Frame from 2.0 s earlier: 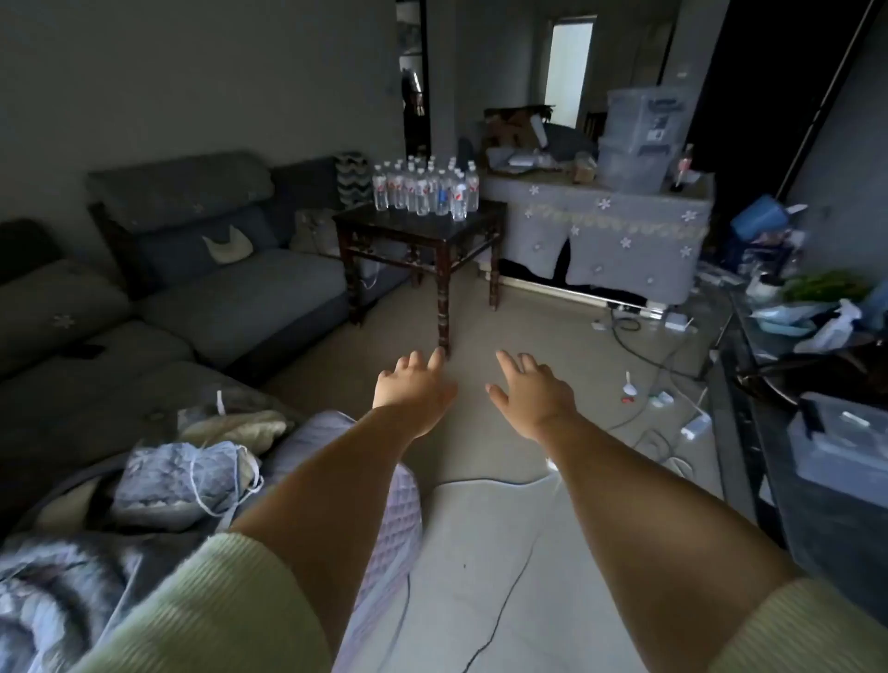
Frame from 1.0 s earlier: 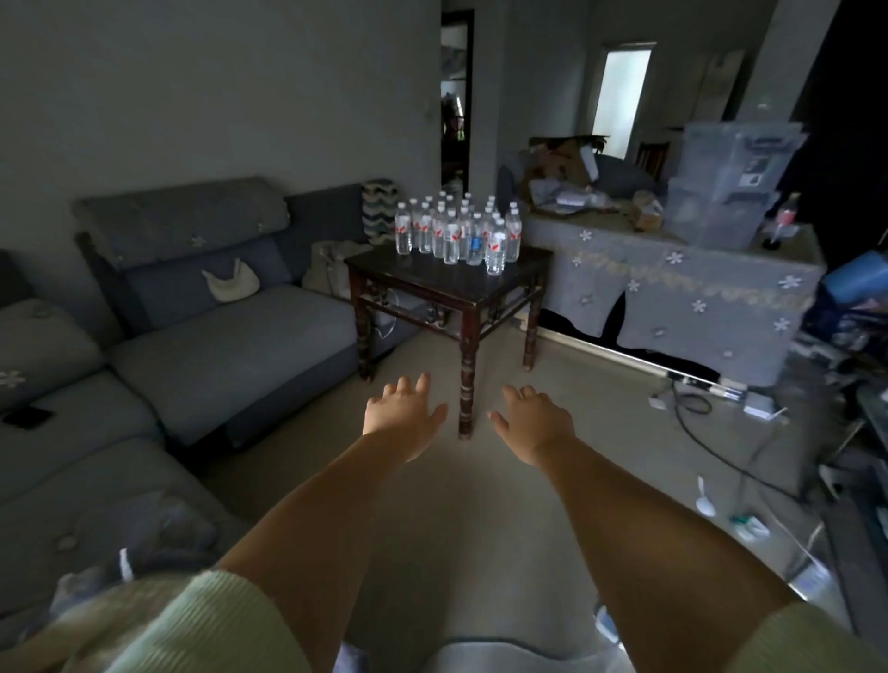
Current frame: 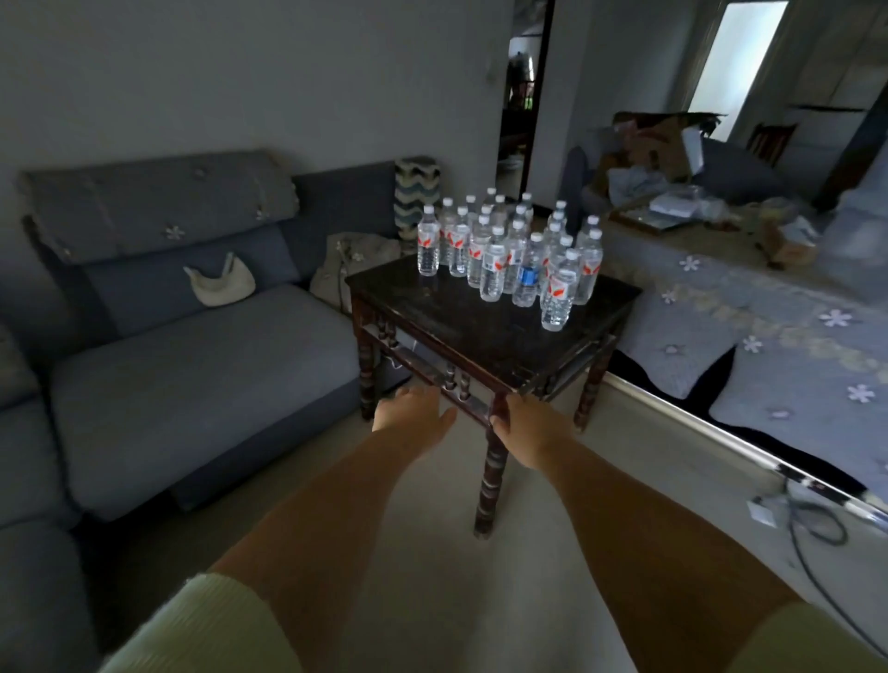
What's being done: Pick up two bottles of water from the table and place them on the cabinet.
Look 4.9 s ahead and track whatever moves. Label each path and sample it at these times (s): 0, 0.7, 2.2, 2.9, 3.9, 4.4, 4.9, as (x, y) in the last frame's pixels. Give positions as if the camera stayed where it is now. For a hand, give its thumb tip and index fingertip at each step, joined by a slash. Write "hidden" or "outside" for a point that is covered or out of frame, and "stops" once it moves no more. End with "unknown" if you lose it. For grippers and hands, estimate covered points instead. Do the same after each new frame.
clear water bottle with red label: (494, 265) (494, 265) (497, 269) (547, 264) (651, 427) outside outside
clear water bottle with red label: (559, 291) (559, 291) (561, 289) (603, 289) (616, 483) outside outside
left hand: (451, 405)/(434, 394) (472, 286)/(464, 283) (507, 268)/(490, 265) (555, 271)/(558, 258) (624, 430)/(668, 434) outside outside
right hand: (491, 414)/(509, 400) (506, 303)/(523, 303) (546, 289)/(569, 293) (589, 288)/(618, 295) (630, 469)/(653, 536) outside unknown

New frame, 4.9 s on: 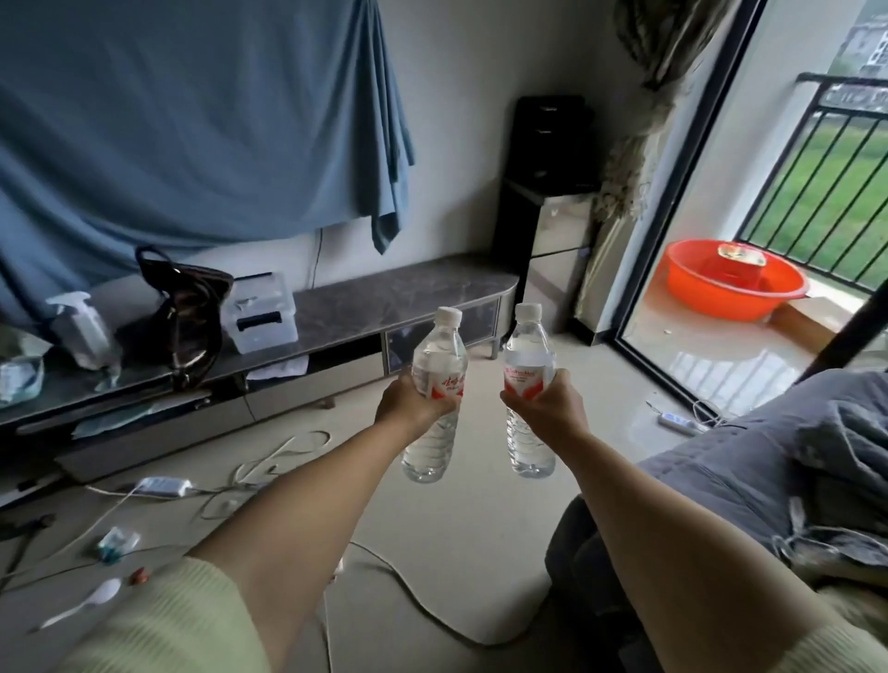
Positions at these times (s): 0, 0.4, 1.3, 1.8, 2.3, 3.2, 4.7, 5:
clear water bottle with red label: (436, 395) (471, 324) (491, 225) (473, 199) (474, 194) (467, 233) (474, 207) (474, 207)
clear water bottle with red label: (529, 391) (544, 331) (544, 235) (516, 207) (503, 207) (486, 241) (485, 205) (485, 205)
left hand: (460, 398)/(433, 382) (490, 334)/(477, 325) (504, 236)/(491, 236) (484, 207)/(470, 207) (481, 201)/(470, 200) (475, 236)/(463, 237) (469, 177)/(466, 173) (453, 159)/(447, 154)
right hand: (502, 393)/(536, 384) (523, 330)/(550, 328) (530, 235)/(549, 233) (504, 206)/(519, 204) (494, 204)/(505, 204) (476, 238)/(484, 238) (486, 181)/(482, 177) (468, 166)/(462, 161)

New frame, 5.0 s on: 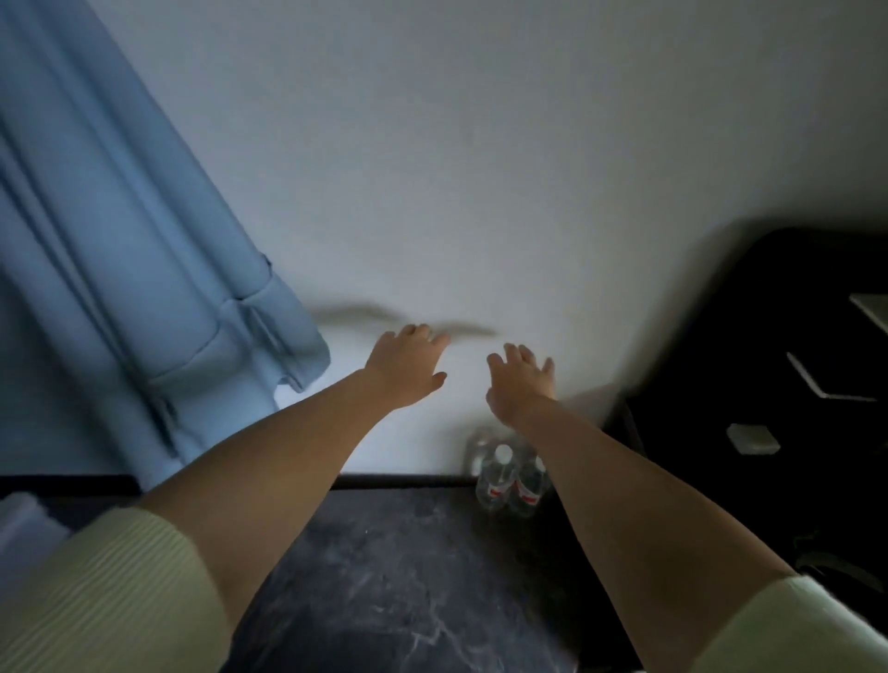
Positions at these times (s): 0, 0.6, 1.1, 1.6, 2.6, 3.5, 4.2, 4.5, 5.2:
left hand: (447, 371)/(442, 342) (149, 601)/(110, 564) unknown
right hand: (501, 386)/(495, 353) (252, 535)/(215, 497) outside unknown

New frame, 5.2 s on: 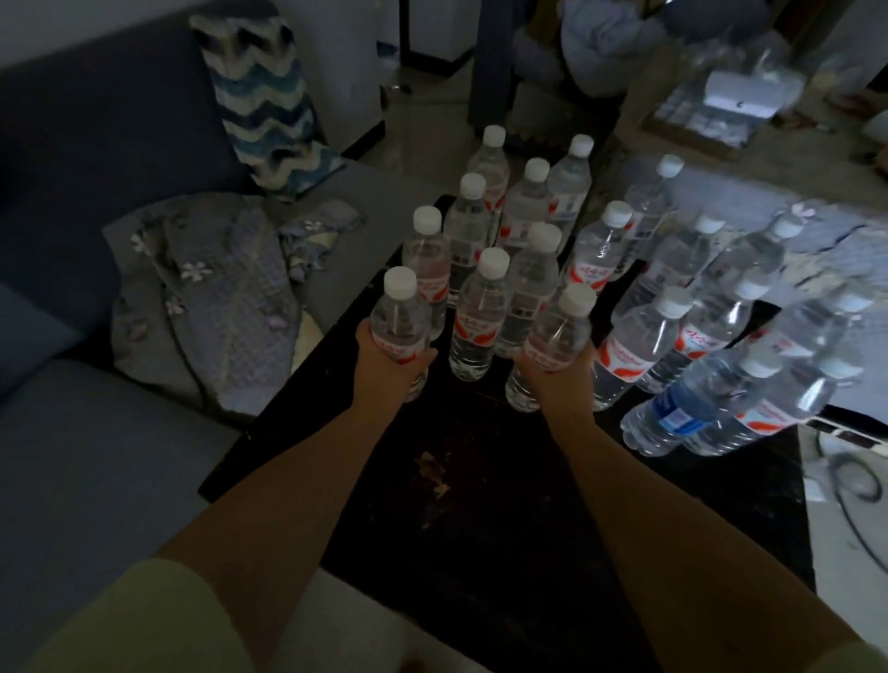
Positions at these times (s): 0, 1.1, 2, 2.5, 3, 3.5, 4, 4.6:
clear water bottle with red label: (401, 336) (591, 477) outside hidden hidden hidden hidden hidden
clear water bottle with red label: (551, 350) (713, 483) outside hidden hidden hidden hidden hidden
left hand: (429, 350)/(379, 316) (623, 495)/(583, 429) outside unknown
right hand: (513, 356)/(568, 329) (671, 483)/(698, 447) outside unknown

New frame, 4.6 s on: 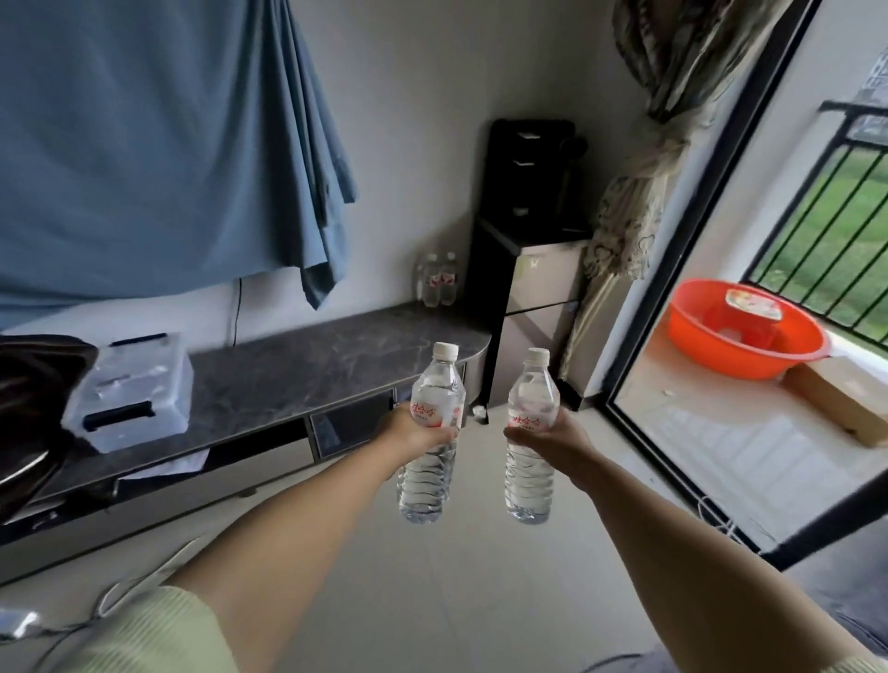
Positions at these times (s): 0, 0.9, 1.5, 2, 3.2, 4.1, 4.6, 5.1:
clear water bottle with red label: (431, 433) (390, 271) (408, 245) (416, 265) (421, 258) (421, 258) (421, 258) hidden
clear water bottle with red label: (531, 436) (457, 286) (459, 263) (450, 278) (444, 291) (444, 291) hidden hidden
left hand: (458, 432)/(446, 419) (408, 283)/(398, 282) (419, 255)/(410, 256) (425, 275)/(414, 275) (427, 264)/(412, 256) (400, 209)/(391, 206) (367, 222)/(350, 222) (290, 309)/(262, 319)
right hand: (509, 436)/(517, 420) (441, 281)/(451, 282) (446, 259)/(458, 261) (439, 273)/(451, 274) (443, 274)/(461, 269) (416, 209)/(421, 212) (382, 223)/(378, 224) (307, 300)/(293, 304)

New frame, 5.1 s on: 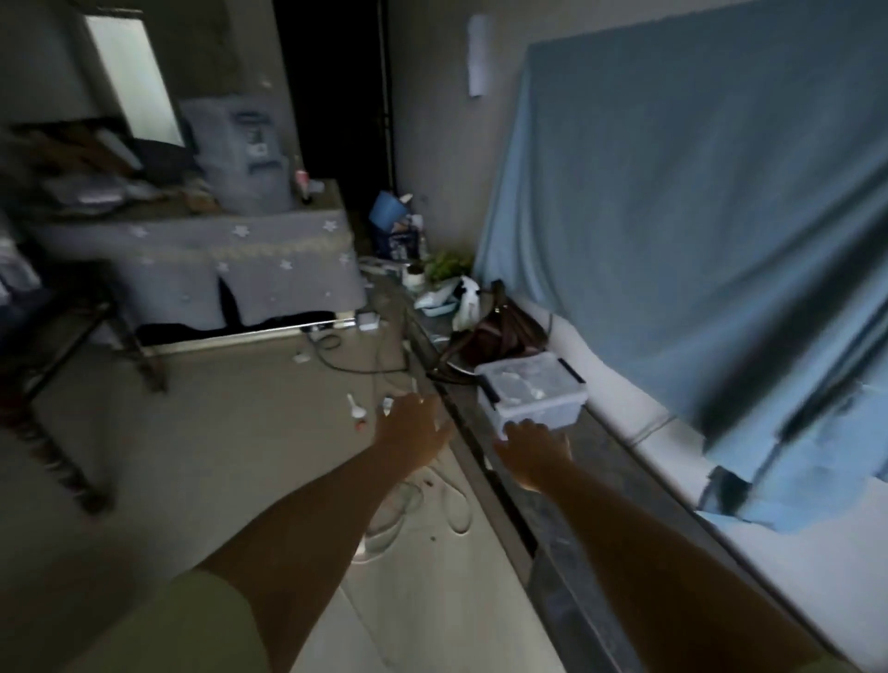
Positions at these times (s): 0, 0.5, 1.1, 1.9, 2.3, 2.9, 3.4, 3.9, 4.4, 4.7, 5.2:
clear water bottle with red label: hidden outside outside outside outside outside outside outside outside outside (32, 273)
left hand: (448, 420)/(435, 402) (66, 473)/(49, 456) outside outside outside outside outside outside outside outside outside
right hand: (493, 438)/(505, 431) (133, 480)/(169, 461) outside outside outside outside outside outside outside outside (12, 276)/(46, 271)

